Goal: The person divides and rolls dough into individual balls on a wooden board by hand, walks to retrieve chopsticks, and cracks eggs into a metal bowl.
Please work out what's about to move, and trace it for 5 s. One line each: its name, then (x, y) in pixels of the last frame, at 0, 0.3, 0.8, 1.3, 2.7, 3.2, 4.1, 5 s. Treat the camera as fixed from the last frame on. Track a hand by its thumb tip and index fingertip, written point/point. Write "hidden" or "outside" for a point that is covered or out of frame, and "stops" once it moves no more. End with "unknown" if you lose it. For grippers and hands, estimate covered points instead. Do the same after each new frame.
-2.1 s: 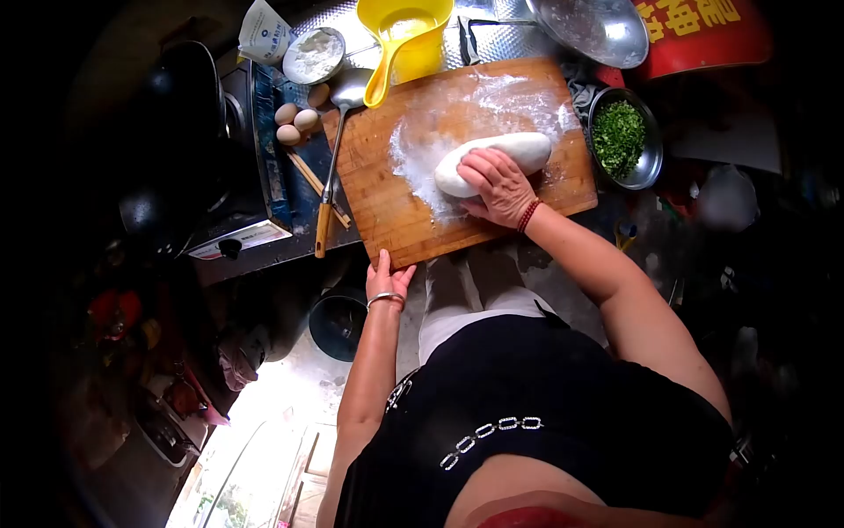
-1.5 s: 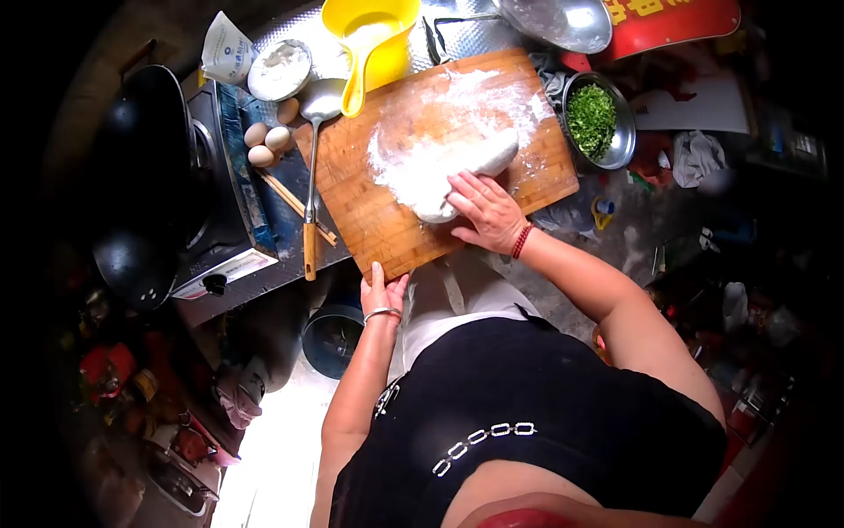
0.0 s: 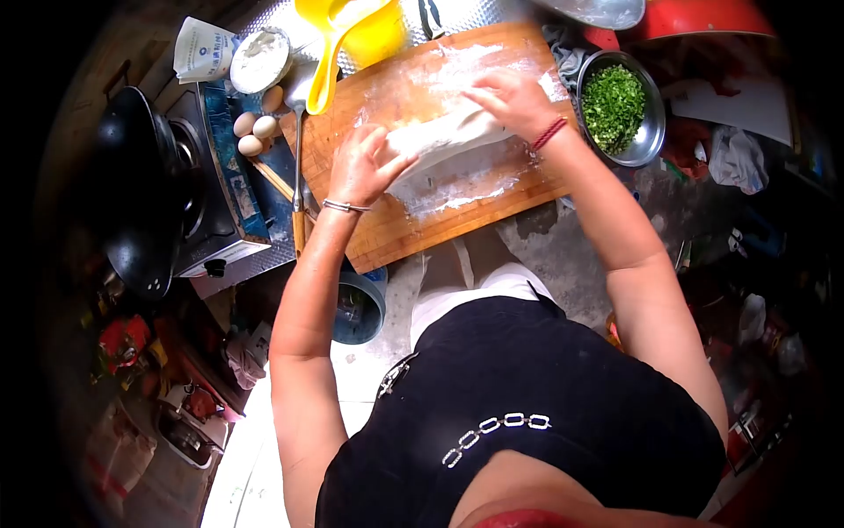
large white dough log: (442, 139) (446, 153) (435, 138) (425, 110) (441, 150) (446, 121) (487, 119) (516, 112)
left hand: (411, 157)/(388, 140) (436, 184)/(415, 169) (424, 184)/(403, 160) (402, 131)/(379, 118) (434, 207)/(412, 174) (422, 164)/(400, 145) (484, 139)/(490, 93) (533, 124)/(529, 96)
right hand: (465, 97)/(477, 95) (442, 182)/(434, 152) (462, 168)/(455, 129) (468, 109)/(474, 70) (480, 193)/(472, 152) (476, 123)/(484, 82) (522, 128)/(530, 102) (530, 100)/(534, 109)

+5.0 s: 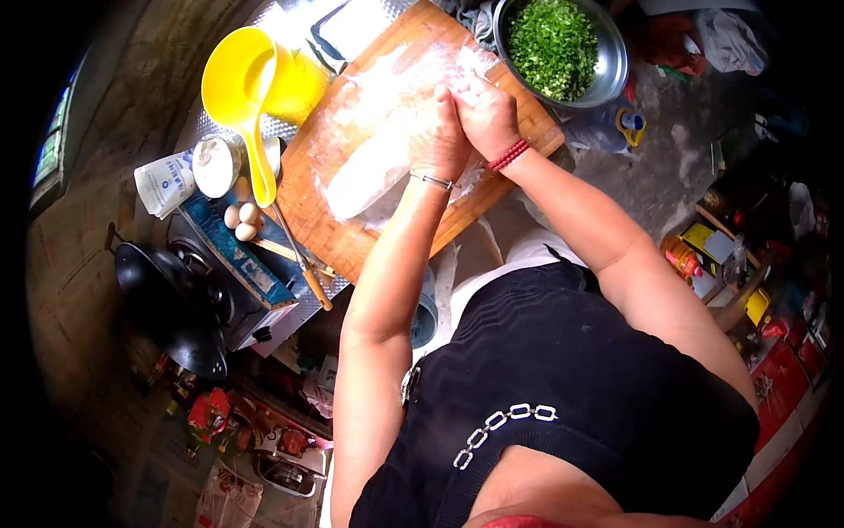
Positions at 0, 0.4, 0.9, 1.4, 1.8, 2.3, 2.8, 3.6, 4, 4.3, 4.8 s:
large white dough log: (389, 152) (390, 160) (381, 166) (373, 173) (324, 222) (324, 222) (324, 222) (324, 222) (371, 179) (372, 186) (382, 179)
small white dough ball: hidden (486, 128) (426, 71) (426, 61) (384, 143) (378, 153) (371, 166) (427, 54) stops
left hand: (466, 111)/(444, 88) (462, 120)/(452, 95) (469, 157)/(445, 105) (447, 179)/(428, 160) (352, 122)/(382, 100) (365, 154)/(388, 114) (322, 169)/(362, 119) (417, 171)/(394, 150) (442, 145)/(429, 114) (452, 139)/(432, 107) (450, 132)/(449, 123)
right hand: (445, 93)/(457, 97) (471, 99)/(466, 104) (415, 91)/(410, 83) (416, 77)/(405, 57) (362, 155)/(358, 140) (336, 157)/(316, 126) (372, 208)/(342, 191) (457, 88)/(458, 69) (445, 107)/(447, 109) (435, 102)/(437, 110) (456, 115)/(445, 123)

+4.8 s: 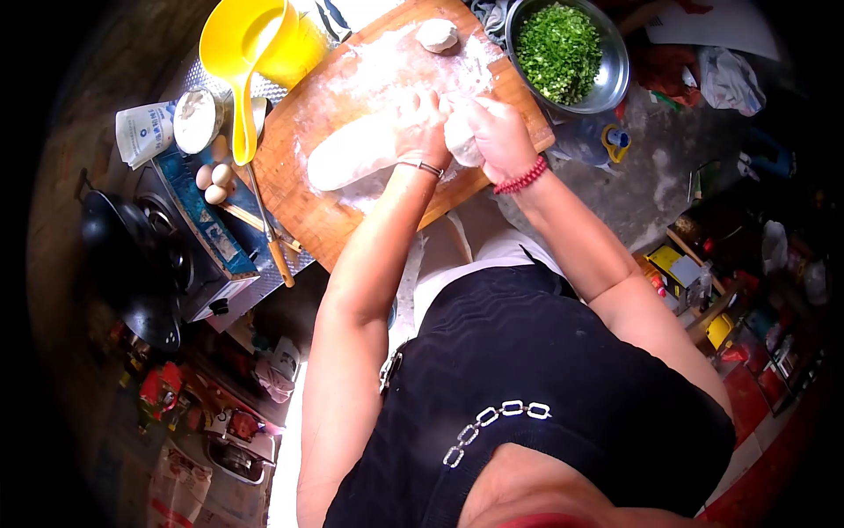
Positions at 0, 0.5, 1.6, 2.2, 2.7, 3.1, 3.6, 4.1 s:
large white dough log: (372, 148) (348, 183) (348, 183) (348, 183) (365, 167) (364, 157) (370, 154) (351, 163)
small white dough ball: (464, 136) (407, 133) (375, 173) (391, 58) stops
small white dough ball: hidden hidden hidden hidden hidden hidden (456, 143) (501, 113)
left hand: (444, 116)/(444, 106) (359, 100)/(405, 74) (294, 158)/(332, 119) (343, 188)/(339, 170) (417, 172)/(400, 122) (430, 139)/(412, 105) (433, 132)/(433, 118) (454, 153)/(439, 98)
right hand: (459, 95)/(445, 101) (392, 142)/(386, 129) (372, 219)/(355, 182) (395, 97)/(386, 68) (416, 164)/(417, 119) (412, 105)/(414, 101) (447, 107)/(437, 116) (531, 66)/(495, 47)

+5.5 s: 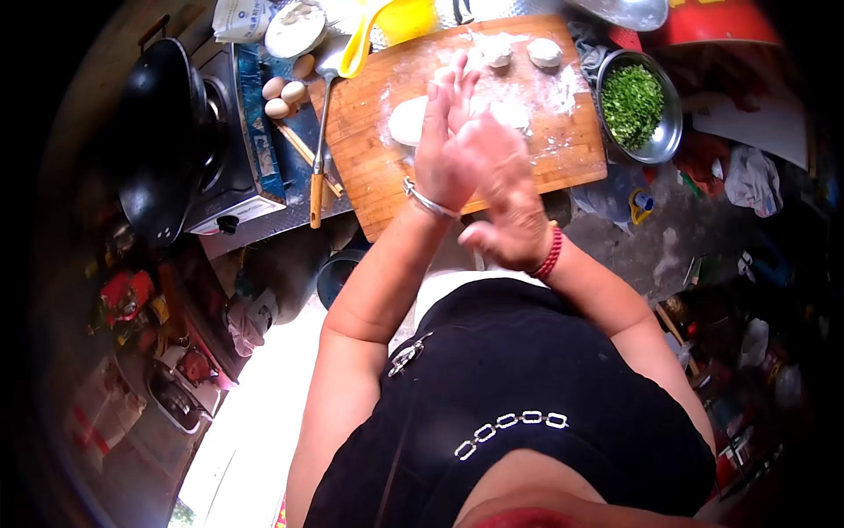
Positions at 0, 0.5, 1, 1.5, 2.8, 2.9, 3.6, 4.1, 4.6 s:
large white dough log: (422, 120) (422, 120) (422, 120) (422, 120) (435, 152) (435, 152) (437, 146) (455, 148) (455, 148)
small white dough ball: hidden hidden (495, 147) hidden (443, 62) stops
small white dough ball: hidden hidden hidden hidden hidden hidden (531, 157) (510, 144) (500, 143)
left hand: (435, 83)/(461, 53) (466, 119)/(486, 96) (482, 125)/(486, 104) (427, 163)/(414, 145) (495, 157)/(483, 114) (496, 154)/(485, 115) (493, 139)/(490, 117) (497, 91)/(534, 98) (518, 137)/(522, 92)
right hand: (462, 234)/(453, 143) (450, 212)/(437, 126) (502, 119)/(488, 99) (463, 49)/(460, 29) (482, 115)/(487, 115) (482, 114)/(486, 118) (554, 111)/(533, 106) (523, 125)/(500, 134) (488, 172)/(474, 103)

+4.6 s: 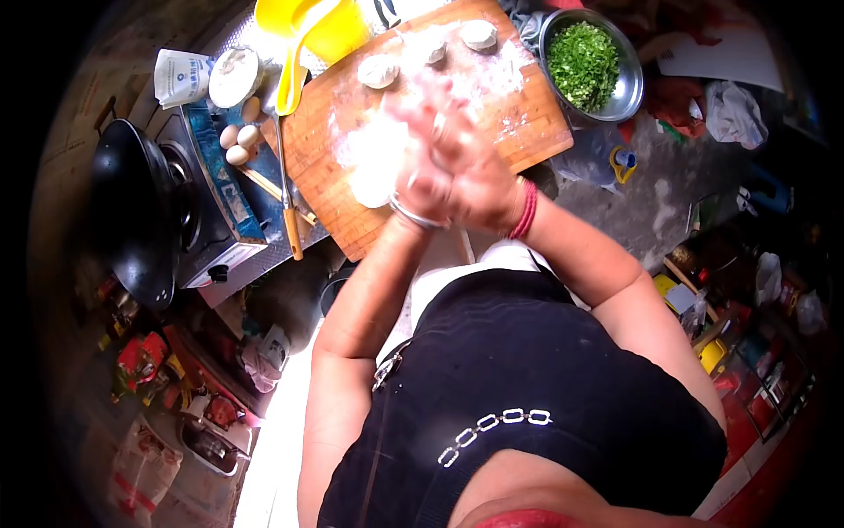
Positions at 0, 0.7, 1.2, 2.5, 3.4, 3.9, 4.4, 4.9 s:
large white dough log: (378, 165) (378, 165) hidden (398, 157) (387, 164) (392, 153) (391, 170) (391, 170)
small white dough ball: (437, 144) (419, 148) hidden (475, 71) stops
small white dough ball: hidden hidden hidden hidden (452, 149) (568, 115) (539, 125) (512, 135)
left hand: (444, 135)/(446, 86) (334, 118)/(383, 71) (331, 115)/(382, 81) (432, 170)/(408, 123) (428, 144)/(428, 124) (449, 147)/(429, 114) (408, 97)/(440, 89) (467, 135)/(490, 113)
right hand: (414, 183)/(390, 115) (421, 237)/(394, 161) (400, 295)/(352, 231) (455, 117)/(452, 99) (434, 117)/(432, 127) (615, 75)/(577, 63) (441, 141)/(431, 124) (477, 128)/(484, 36)

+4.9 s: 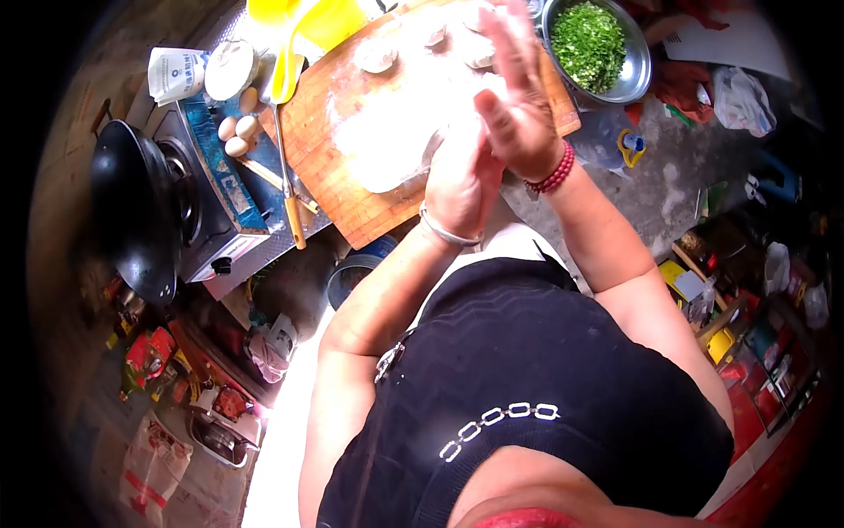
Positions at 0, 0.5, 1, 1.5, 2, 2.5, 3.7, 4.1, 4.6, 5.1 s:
small white dough ball: (516, 115) (491, 126) (420, 144) (396, 177) (425, 141) (354, 108) stops
left hand: (468, 115)/(492, 92) (474, 130)/(480, 88) (341, 112)/(395, 75) (304, 128)/(341, 88) (414, 178)/(390, 139) (375, 224)/(345, 210) (349, 287)/(324, 272) (383, 368)/(357, 374) (357, 330)/(345, 335) (289, 291)/(289, 298)
right hand: (476, 105)/(480, 10) (477, 117)/(453, 62) (412, 225)/(380, 145) (393, 254)/(367, 175) (426, 120)/(404, 116) (388, 130)/(360, 106) (420, 116)/(426, 77) (468, 147)/(463, 110) (375, 160)/(352, 135) (407, 169)/(393, 148)

